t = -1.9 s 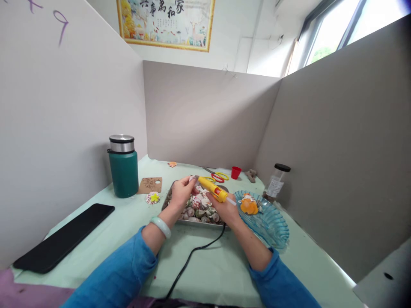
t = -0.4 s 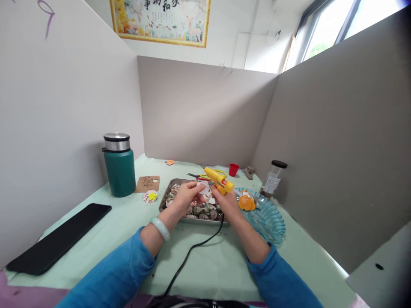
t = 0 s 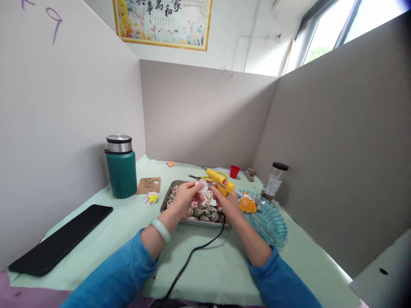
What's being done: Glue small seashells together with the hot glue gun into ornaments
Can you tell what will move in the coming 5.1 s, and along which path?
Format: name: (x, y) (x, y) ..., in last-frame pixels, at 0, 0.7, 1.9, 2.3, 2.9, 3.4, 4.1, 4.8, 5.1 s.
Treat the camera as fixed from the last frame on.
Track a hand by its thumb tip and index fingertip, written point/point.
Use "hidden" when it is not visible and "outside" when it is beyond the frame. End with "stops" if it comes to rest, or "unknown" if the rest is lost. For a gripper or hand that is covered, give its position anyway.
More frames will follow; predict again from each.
small white seashell ornament: (202, 186) (191, 179) stops
left hand: (206, 184)/(204, 189) (193, 176)/(193, 181) (198, 179)/(197, 184) (198, 179)/(197, 183) (198, 179)/(197, 183) (193, 177)/(193, 180) (194, 178)/(194, 181) (198, 178)/(198, 184) (198, 178)/(198, 184)

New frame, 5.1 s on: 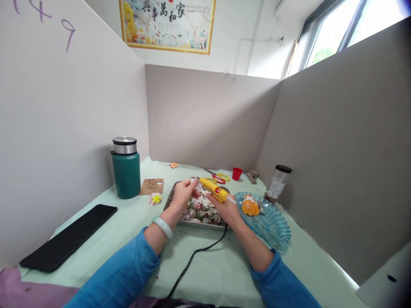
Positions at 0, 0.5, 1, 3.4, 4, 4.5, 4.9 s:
yellow hot glue gun: (214, 189) (212, 190) (213, 189) (225, 181) stops
small white seashell ornament: (194, 182) (193, 181) (194, 182) (208, 189) stops
left hand: (200, 179)/(200, 185) (198, 179)/(199, 187) (198, 180)/(198, 190) (211, 188)/(211, 189) (207, 183)/(207, 188) stops
right hand: (208, 194)/(210, 196) (207, 195)/(212, 201) (207, 195)/(211, 199) (215, 189)/(216, 190) (216, 189)/(217, 187) (218, 188)/(218, 190) (217, 188)/(218, 191)

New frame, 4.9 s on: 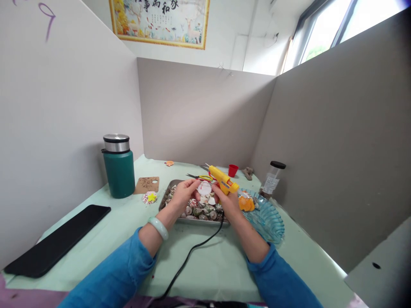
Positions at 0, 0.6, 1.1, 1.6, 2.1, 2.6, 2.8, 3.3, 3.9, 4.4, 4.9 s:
yellow hot glue gun: (223, 179) (222, 177) (224, 177) (220, 179) (211, 186) stops
small white seashell ornament: (204, 188) (203, 185) (207, 185) (195, 179) (189, 179) stops
left hand: (202, 181)/(201, 188) (200, 179)/(200, 184) (206, 184)/(208, 183) (199, 178)/(198, 181) (194, 176)/(192, 179) (192, 175)/(191, 180) (191, 175)/(191, 180) (191, 175)/(191, 180) (192, 176)/(192, 181) (192, 176)/(192, 180) (195, 178)/(195, 184)
right hand: (213, 185)/(214, 188) (212, 185)/(212, 186) (212, 185)/(213, 190) (211, 186)/(211, 188) (205, 191)/(208, 194) (205, 191)/(207, 192) (205, 192)/(206, 191) (205, 191)/(207, 192) (205, 191)/(207, 191) (205, 191)/(207, 189) (204, 192)/(207, 195)

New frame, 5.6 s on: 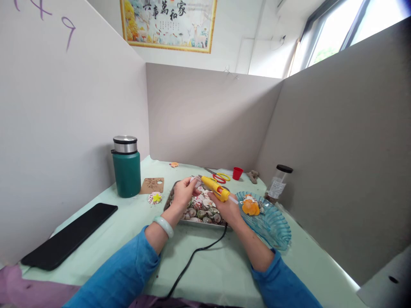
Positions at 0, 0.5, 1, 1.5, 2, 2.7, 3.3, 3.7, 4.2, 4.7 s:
right hand: (210, 193)/(212, 194) (209, 193)/(212, 197) (208, 193)/(213, 198) (208, 194)/(213, 199) (208, 194)/(214, 199) (208, 193)/(212, 196) (210, 192)/(213, 196) (210, 193)/(216, 202) stops

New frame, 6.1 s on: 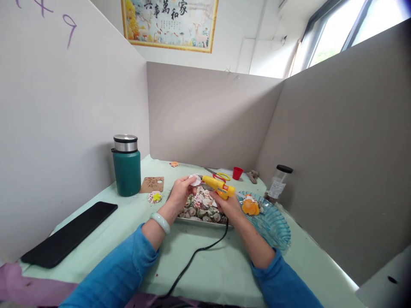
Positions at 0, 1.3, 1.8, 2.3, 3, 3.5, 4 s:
small white seashell ornament: (195, 180) (198, 181) (208, 187) stops
left hand: (198, 177)/(198, 181) (201, 178)/(201, 184) (211, 184)/(210, 190) (212, 187)/(212, 192) (216, 188)/(216, 191) (209, 183)/(208, 188) (207, 182)/(206, 189)

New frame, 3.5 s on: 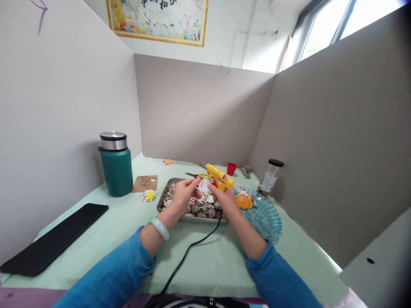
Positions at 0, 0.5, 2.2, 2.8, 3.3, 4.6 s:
yellow hot glue gun: (221, 176) (220, 176) (220, 177) (220, 177) (220, 176) (208, 184)
small white seashell ornament: (204, 185) (203, 185) (204, 186) (204, 185) (204, 187) (189, 178)

